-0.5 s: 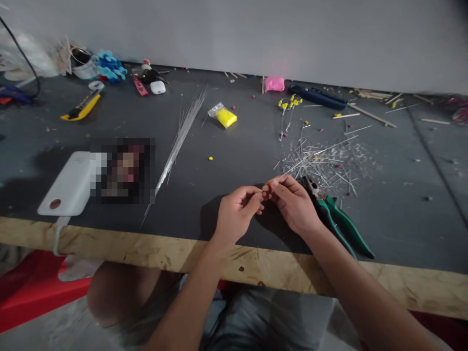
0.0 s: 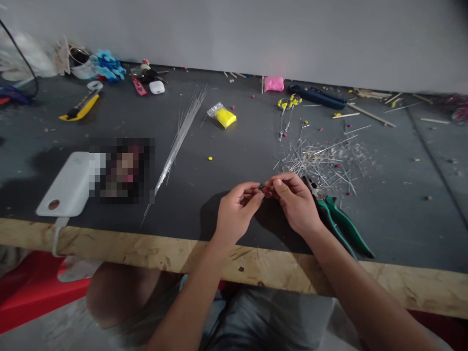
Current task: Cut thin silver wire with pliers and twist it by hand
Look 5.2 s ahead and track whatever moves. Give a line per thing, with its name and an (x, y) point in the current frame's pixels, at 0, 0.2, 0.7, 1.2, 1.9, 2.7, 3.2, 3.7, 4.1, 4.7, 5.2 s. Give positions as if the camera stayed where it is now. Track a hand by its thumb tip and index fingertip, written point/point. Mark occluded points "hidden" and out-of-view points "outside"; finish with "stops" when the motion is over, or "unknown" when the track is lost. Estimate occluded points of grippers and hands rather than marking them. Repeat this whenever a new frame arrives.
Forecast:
short thin silver wire with bent end: (263, 188) (263, 187) (263, 185) (266, 179) (263, 190) (264, 195) (260, 196) (244, 196) stops
long thin silver wire: hidden hidden hidden hidden hidden (166, 165) (151, 153) (147, 168) (207, 182) (236, 208) (246, 223)
green-handled pliers: (333, 216) (333, 216) (333, 216) (333, 216) (333, 216) (333, 216) (333, 216) (332, 214) (330, 211) (307, 269) (289, 277)
left hand: (263, 195)/(260, 186) (261, 192)/(259, 188) (253, 190)/(253, 189) (239, 184)/(239, 186) (173, 188)/(169, 181) (148, 192)/(144, 183) (42, 194)/(20, 180) (56, 211)/(32, 211) (130, 207)/(119, 207) (168, 226)/(161, 223) (167, 239)/(159, 233)
right hand: (276, 182)/(275, 182) (274, 182)/(274, 184) (284, 177)/(283, 180) (302, 169)/(299, 172) (298, 173)/(295, 177) (294, 174)/(291, 178) (291, 175)/(287, 179) (306, 178)/(308, 169) (322, 228)/(331, 216) (312, 301)/(302, 291) (293, 323)/(275, 276)

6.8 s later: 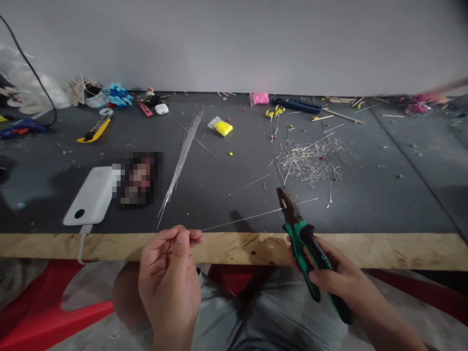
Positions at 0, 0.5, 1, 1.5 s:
long thin silver wire: (254, 216) (253, 221) (243, 235) (245, 234)
green-handled pliers: (303, 240) (298, 242) (293, 250) (291, 251)
left hand: (186, 235)/(177, 232) (215, 242)/(203, 224) (253, 231)/(258, 226) (254, 231)/(260, 224)
right hand: (306, 272)/(291, 245) (299, 275)/(284, 250) (298, 287)/(283, 265) (298, 289)/(285, 272)

